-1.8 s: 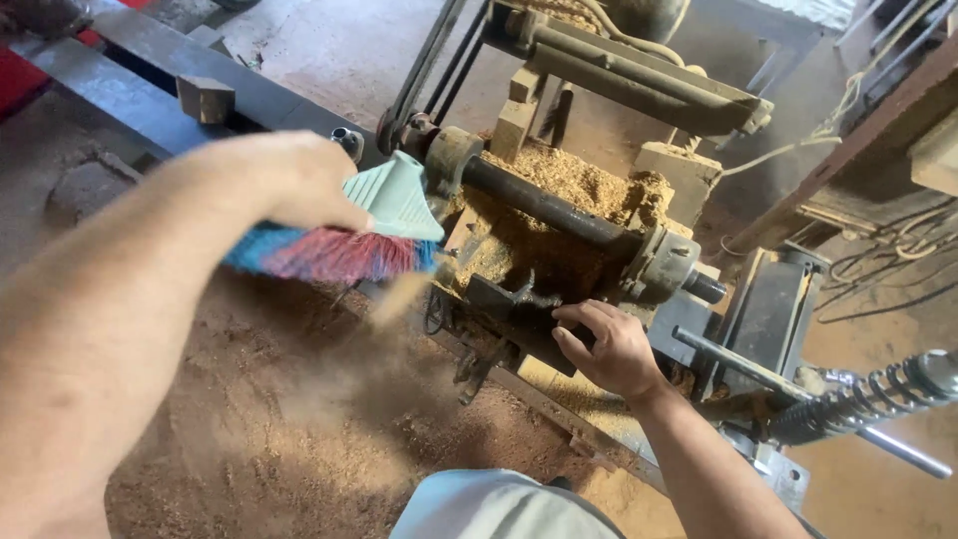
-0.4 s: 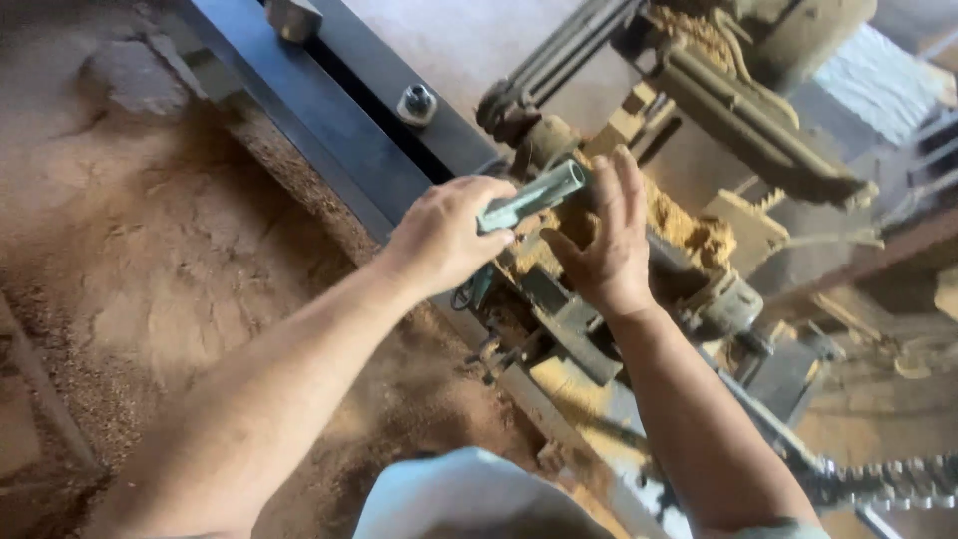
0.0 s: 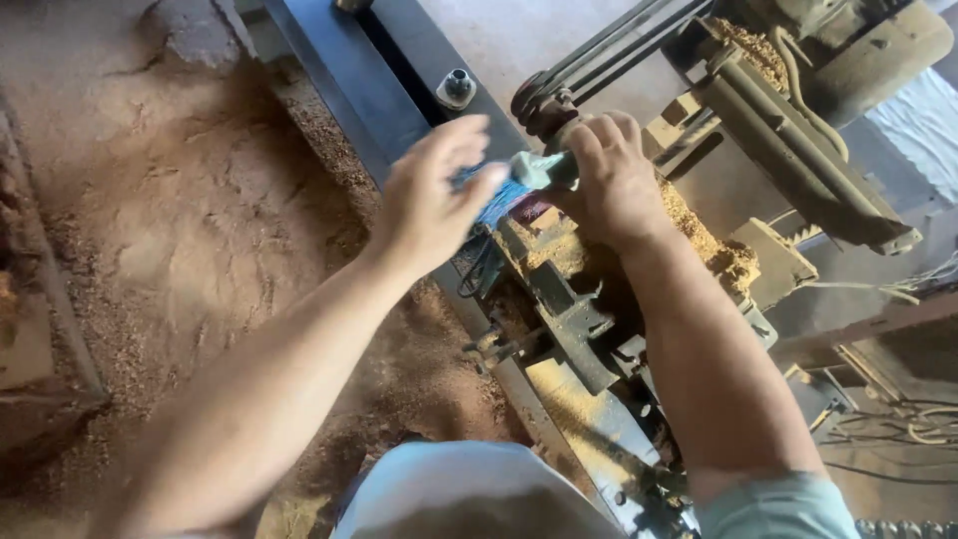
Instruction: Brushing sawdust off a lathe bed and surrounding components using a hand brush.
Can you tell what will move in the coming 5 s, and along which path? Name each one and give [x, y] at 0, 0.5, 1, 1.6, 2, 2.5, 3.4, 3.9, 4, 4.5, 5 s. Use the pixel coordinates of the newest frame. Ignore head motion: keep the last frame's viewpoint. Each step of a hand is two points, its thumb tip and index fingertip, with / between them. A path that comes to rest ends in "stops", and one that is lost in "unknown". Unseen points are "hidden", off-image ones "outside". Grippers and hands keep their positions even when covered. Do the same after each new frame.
pale green broom head with blue and pink bristles: [527, 177] [536, 164] [541, 170] [532, 169] [536, 165] [552, 161] [520, 184] [527, 173] [532, 162] [556, 153] [553, 150]
left hand: [498, 168]/[485, 124] [325, 383]/[336, 389] [359, 421]/[362, 399] [365, 419]/[370, 400] [373, 424]/[380, 406] [376, 425]/[382, 405] stops
right hand: [542, 197]/[565, 150] [554, 182]/[575, 142] [555, 182]/[563, 156] [542, 183]/[553, 153] [547, 182]/[554, 149] [579, 175]/[601, 144] [547, 189]/[555, 166] [548, 190]/[553, 158] [562, 167]/[571, 144] [563, 187]/[552, 151] [556, 164]/[583, 143]

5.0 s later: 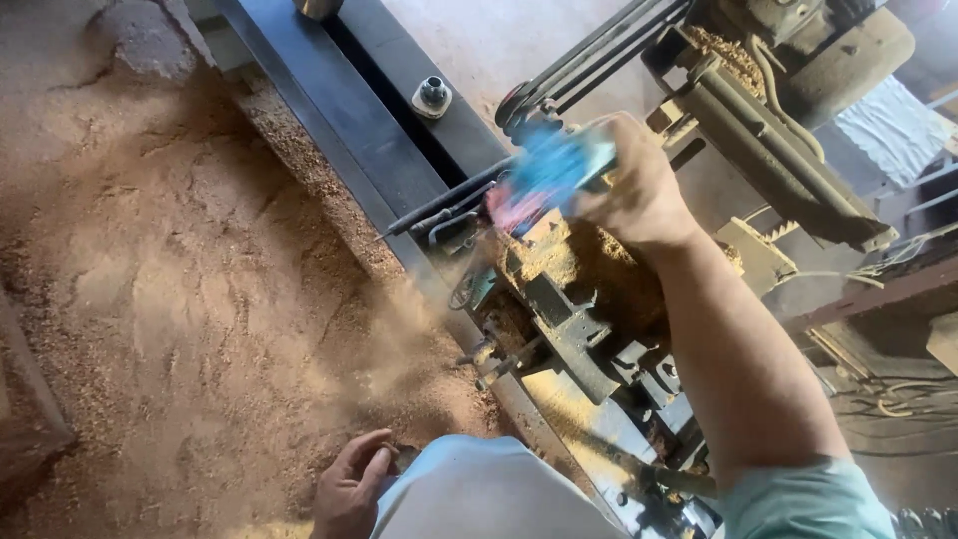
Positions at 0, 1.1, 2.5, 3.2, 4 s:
pale green broom head with blue and pink bristles: [554, 171] [414, 383] [421, 301] [501, 375] [499, 296]
left hand: [385, 454]/[390, 434] [288, 396]/[325, 356] [390, 366]/[391, 314] [464, 419]/[468, 387] [500, 315]/[490, 295]
right hand: [557, 184]/[585, 164] [422, 349]/[407, 348] [512, 484]/[516, 472] outside outside/[556, 533]

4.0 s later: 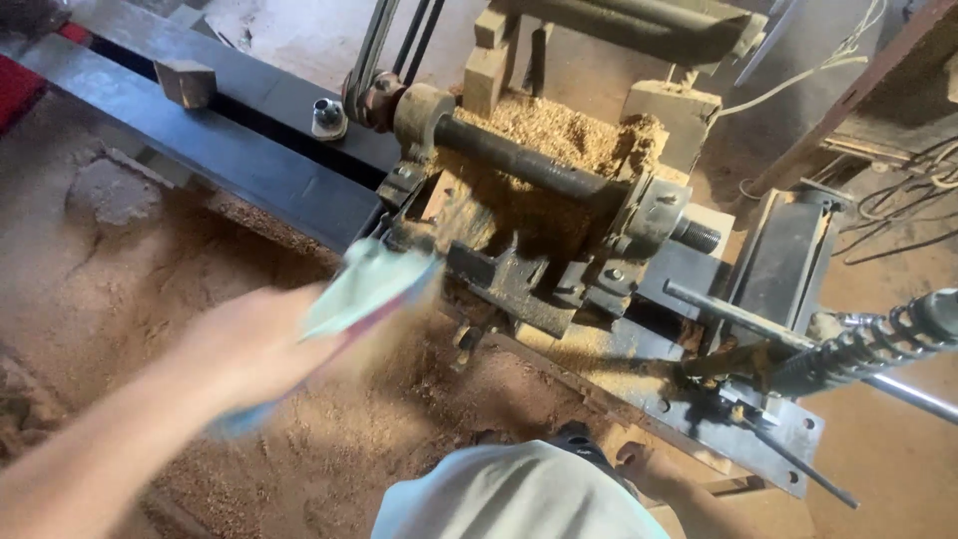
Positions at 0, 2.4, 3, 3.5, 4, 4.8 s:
pale green broom head with blue and pink bristles: [352, 304] [459, 178] [446, 207] [366, 339] [350, 400] [355, 377]
left hand: [349, 323]/[352, 304] [449, 187]/[425, 164] [397, 238]/[392, 233] [347, 364]/[335, 369] [338, 429]/[347, 411] [362, 432]/[338, 407]

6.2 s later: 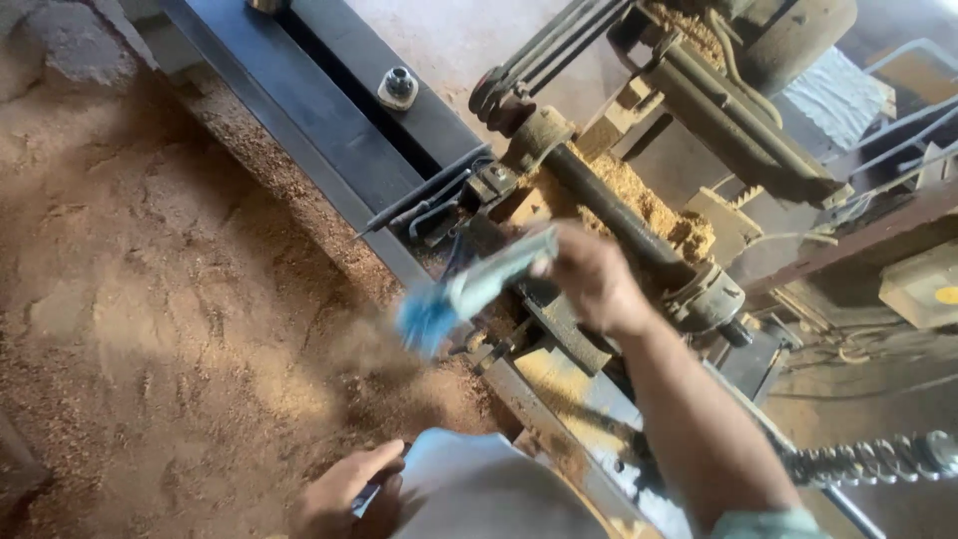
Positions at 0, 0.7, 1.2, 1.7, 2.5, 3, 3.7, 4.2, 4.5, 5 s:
pale green broom head with blue and pink bristles: [482, 284] [510, 244] [484, 286] [533, 262] [566, 243] [532, 241] [497, 407] [518, 281] [555, 244] [614, 224]
left hand: [398, 482]/[403, 448] [391, 468]/[395, 451] [394, 461]/[403, 433] [400, 466]/[408, 435] [405, 476]/[410, 445] [404, 481]/[412, 452] [423, 472]/[399, 403] [483, 330]/[469, 301] [563, 246]/[535, 235] [613, 234]/[584, 232]
right hand: [552, 265]/[523, 258] [560, 225]/[546, 235] [542, 260]/[525, 251] [603, 244]/[573, 229] [630, 236]/[603, 223] [587, 244]/[567, 227] [509, 421]/[516, 399] [581, 443]/[595, 412] [604, 458]/[614, 435] [618, 466]/[620, 448]

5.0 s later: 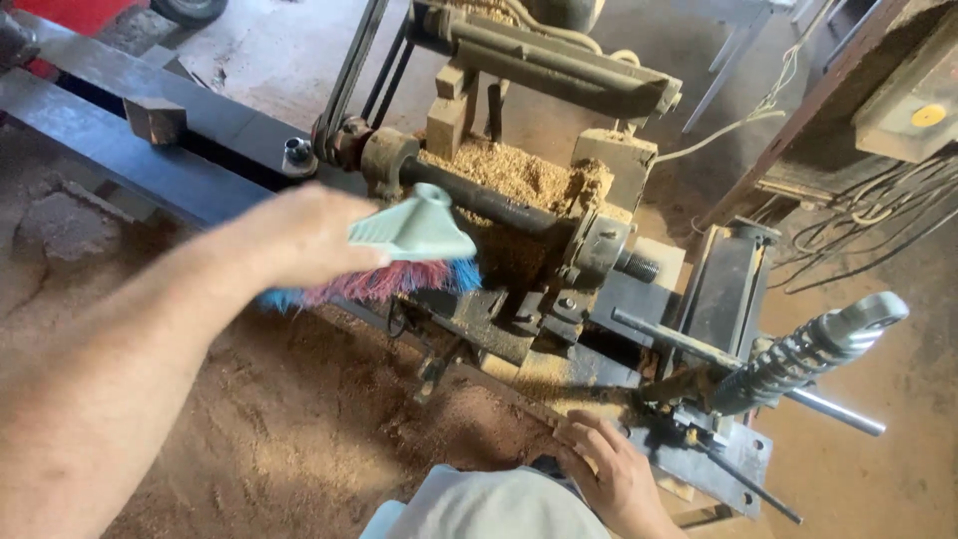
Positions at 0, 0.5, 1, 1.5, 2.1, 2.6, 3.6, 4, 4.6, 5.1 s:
pale green broom head with blue and pink bristles: [386, 247] [297, 211] [265, 238] [282, 255] [342, 289] [292, 238] [342, 219] [299, 212] [350, 229] [402, 225]
left hand: [379, 259]/[366, 265] [290, 235]/[273, 207] [251, 254]/[246, 240] [271, 278]/[266, 278] [329, 295]/[324, 283] [292, 255]/[281, 241] [335, 236]/[320, 222] [296, 225]/[277, 226] [344, 248]/[332, 242] [386, 258]/[384, 233]
right hand: [563, 453]/[562, 433] [555, 448]/[550, 430] [546, 448]/[546, 432] [557, 452]/[554, 436] [539, 446]/[542, 430] [542, 440]/[542, 426] [539, 438]/[537, 424] [550, 446]/[550, 435] stops

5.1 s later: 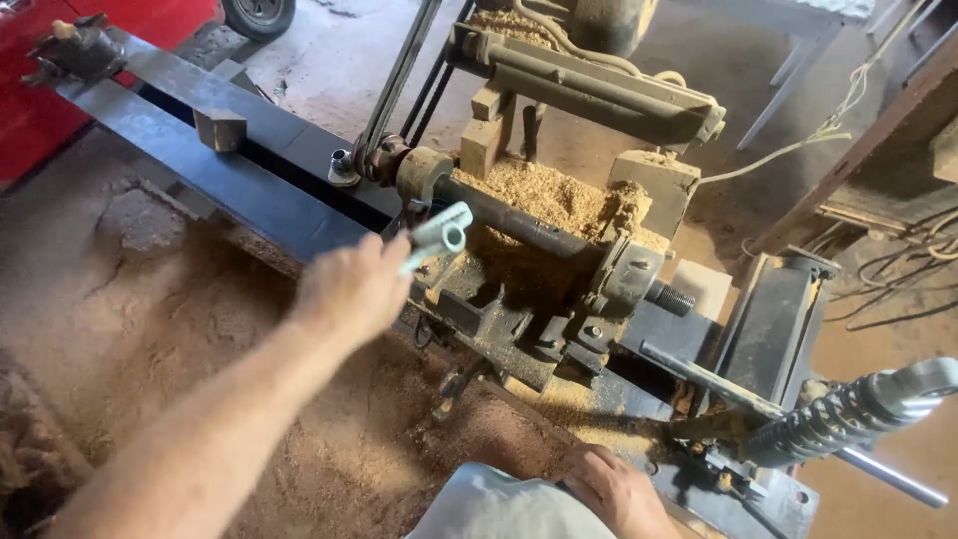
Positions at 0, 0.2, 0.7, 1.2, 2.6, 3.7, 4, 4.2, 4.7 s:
pale green broom head with blue and pink bristles: [424, 246] [444, 293] [481, 307] [491, 307] [362, 270] [343, 261] [335, 237] [345, 242] [327, 236]
left hand: [406, 278]/[406, 253] [418, 319]/[417, 280] [444, 335]/[462, 297] [467, 333]/[473, 294] [355, 297]/[350, 272] [339, 269]/[325, 269] [336, 251]/[324, 257] [343, 252]/[338, 249] [320, 248]/[326, 228]
right hand: [567, 482]/[569, 464] [568, 482]/[575, 469] [568, 485]/[574, 470] [578, 488]/[580, 465] [574, 488]/[572, 459] [576, 500]/[575, 478] [590, 500]/[574, 479] stops

